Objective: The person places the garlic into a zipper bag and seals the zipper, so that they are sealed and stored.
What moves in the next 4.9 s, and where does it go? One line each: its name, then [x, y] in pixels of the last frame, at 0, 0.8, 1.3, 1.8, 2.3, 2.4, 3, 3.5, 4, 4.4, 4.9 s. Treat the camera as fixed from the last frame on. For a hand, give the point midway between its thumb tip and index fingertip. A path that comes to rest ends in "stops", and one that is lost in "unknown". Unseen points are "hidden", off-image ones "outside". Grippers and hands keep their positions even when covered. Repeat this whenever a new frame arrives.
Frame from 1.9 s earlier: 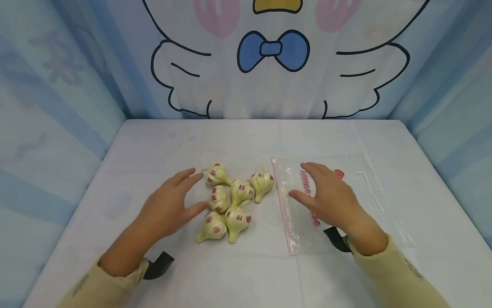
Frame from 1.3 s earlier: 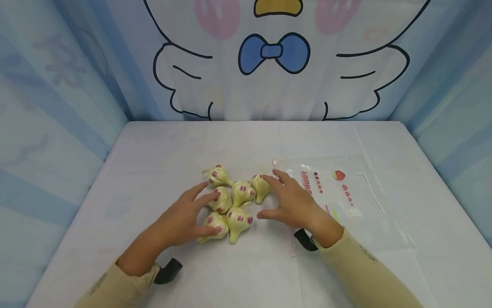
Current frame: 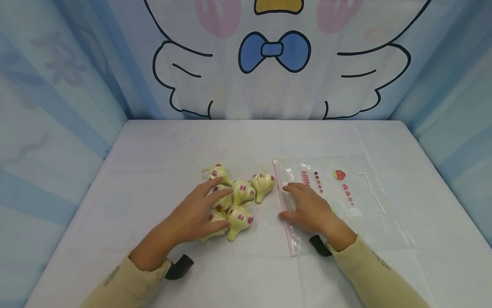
clear zipper bag with pink strip: [341, 203] [341, 203] [341, 202] [342, 202] [343, 202] [342, 202] [341, 203] [331, 202] [324, 200] [320, 196] [321, 194]
left hand: [233, 207] [237, 207] [241, 207] [256, 206] [277, 200] [280, 199] [294, 195] stops
right hand: [283, 201] [285, 197] [290, 196] [294, 196] [295, 197] [296, 198] [297, 202] [304, 193] [320, 190] [336, 181] [347, 175]

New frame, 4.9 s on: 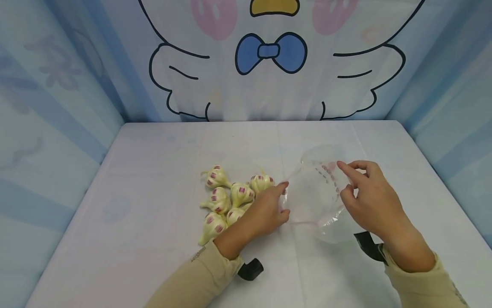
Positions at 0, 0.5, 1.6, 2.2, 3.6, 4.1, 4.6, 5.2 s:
pale garlic bulb with purple spots: [234, 216] [234, 216] [234, 216] [234, 216] [246, 221] [250, 222] [258, 221] [286, 205]
left hand: [289, 196] [288, 195] [290, 196] [288, 196] [251, 217] [253, 218] [258, 217] [283, 204]
right hand: [346, 175] [342, 171] [342, 175] [336, 175] [326, 176] stops

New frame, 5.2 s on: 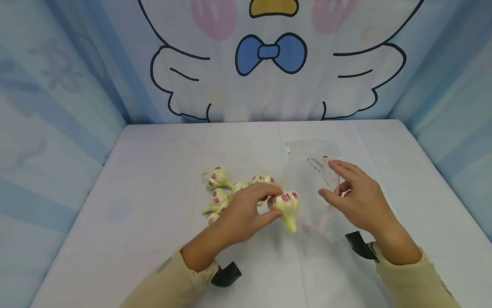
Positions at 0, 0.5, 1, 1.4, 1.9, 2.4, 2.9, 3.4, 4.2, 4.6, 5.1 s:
pale garlic bulb with purple spots: [286, 205] [297, 196] [296, 191] [297, 191] [314, 193] stops
left hand: [283, 204] [293, 194] [292, 191] [293, 190] [293, 189] [289, 191] [278, 191] [250, 185] [222, 193] stops

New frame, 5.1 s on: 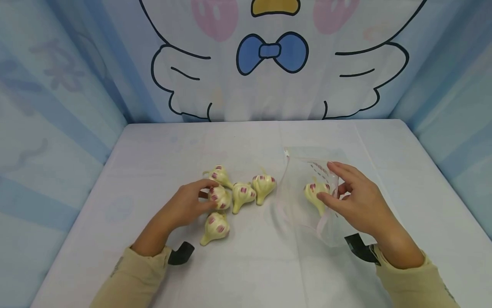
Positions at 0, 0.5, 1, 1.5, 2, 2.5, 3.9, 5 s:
pale garlic bulb with purple spots: [220, 198] [225, 192] [237, 189] [260, 196] [276, 199] [286, 200] [292, 198] [292, 197]
left hand: [220, 195] [224, 189] [240, 186] [261, 192] [280, 193] [294, 198] [284, 197] [271, 195]

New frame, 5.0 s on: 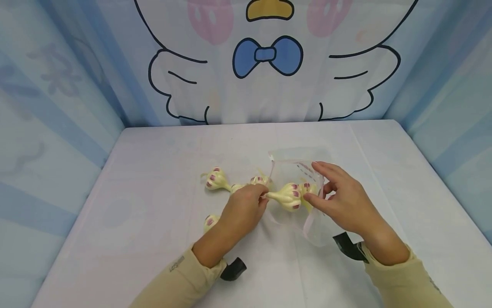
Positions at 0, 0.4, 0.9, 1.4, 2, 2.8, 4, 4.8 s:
pale garlic bulb with purple spots: [289, 197] [289, 197] [296, 202] [298, 203] [302, 203] stops
left hand: [268, 196] [271, 198] [280, 203] [287, 206] [301, 202] [292, 198] [221, 216] [220, 223]

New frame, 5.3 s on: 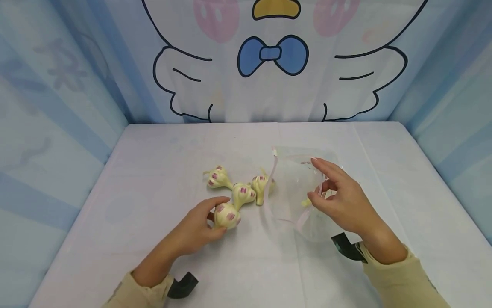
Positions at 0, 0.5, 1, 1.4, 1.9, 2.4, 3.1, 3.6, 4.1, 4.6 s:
pale garlic bulb with purple spots: [227, 216] [241, 205] [252, 197] [268, 193] [278, 196] [285, 201] [291, 204] [292, 202] stops
left hand: [229, 213] [238, 206] [247, 197] [258, 197] [266, 196] [272, 198] [279, 201] [281, 198] [282, 200] [287, 200]

